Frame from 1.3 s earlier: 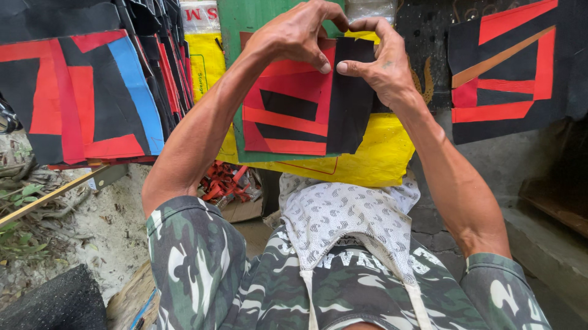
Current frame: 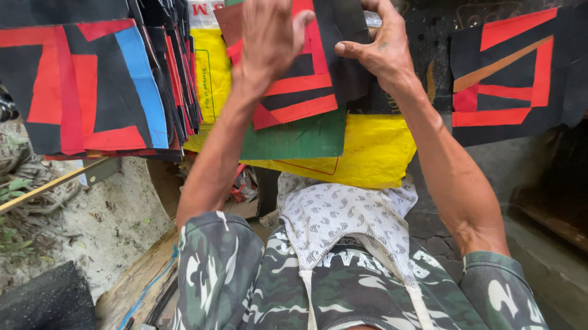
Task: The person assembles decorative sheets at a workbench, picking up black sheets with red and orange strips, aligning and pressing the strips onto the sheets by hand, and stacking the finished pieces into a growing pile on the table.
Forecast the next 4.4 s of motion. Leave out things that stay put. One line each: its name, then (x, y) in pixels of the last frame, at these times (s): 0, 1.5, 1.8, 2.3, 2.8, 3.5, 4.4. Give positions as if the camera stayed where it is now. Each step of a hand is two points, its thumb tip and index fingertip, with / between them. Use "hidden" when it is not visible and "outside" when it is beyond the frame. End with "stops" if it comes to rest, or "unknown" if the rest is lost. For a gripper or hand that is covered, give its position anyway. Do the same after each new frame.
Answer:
red and black patchwork sheet with brown corner: (303, 62) (313, 83) (316, 77) (313, 77) (330, 66) (340, 9) (97, 62)
left hand: (307, 20)/outside (322, 113)/(315, 117) (322, 121)/(318, 113) (330, 130)/(325, 132) (283, 96)/(257, 67) (270, 119)/(274, 65) (111, 127)/(97, 120)
right hand: (336, 50)/(356, 3) (334, 113)/(344, 88) (341, 104)/(355, 77) (333, 118)/(347, 91) (385, 64)/(405, 31) (422, 47)/outside (371, 56)/(378, 30)

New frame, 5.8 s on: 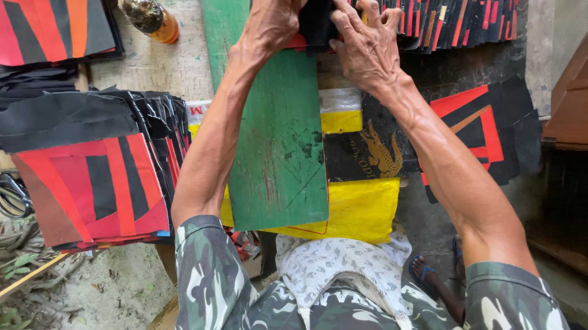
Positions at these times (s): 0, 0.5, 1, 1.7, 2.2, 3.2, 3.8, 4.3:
pink, red and black striped patchwork sheet: hidden (258, 109) (280, 129) (290, 125) (250, 142) (247, 144) (247, 144) (253, 158)
black strip with rounded end: hidden (278, 85) (306, 113) (366, 117) (361, 143) (348, 147) (335, 152) (344, 152)
right hand: (338, 44)/(337, 19) (346, 60)/(345, 30) (311, 161)/(315, 122) (367, 139)/(369, 120) (374, 160)/(367, 148) (355, 170)/(356, 148) (336, 183)/(337, 168) (343, 178)/(341, 151)

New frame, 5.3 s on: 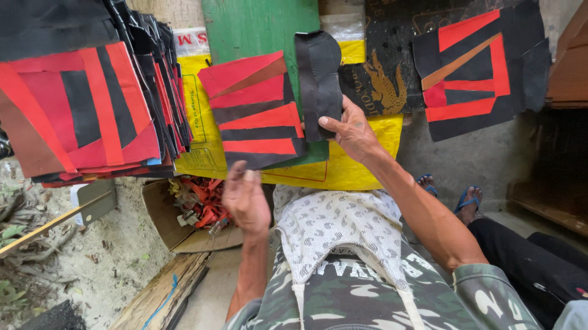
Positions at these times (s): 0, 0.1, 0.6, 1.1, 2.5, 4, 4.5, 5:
pink, red and black striped patchwork sheet: (252, 112) (253, 112) (247, 92) (254, 85) stops
black strip with rounded end: (320, 86) (321, 85) (321, 74) stops
left hand: (253, 170)/(243, 157) (275, 171)/(262, 154) (283, 133)/(263, 117) (290, 129)/(276, 110) (293, 131)/(280, 112) stops
right hand: (320, 121)/(319, 95) (320, 120)/(319, 95) (314, 115)/(334, 73) (319, 119)/(314, 96) (325, 109)/(315, 95) (327, 112)/(314, 101) stops

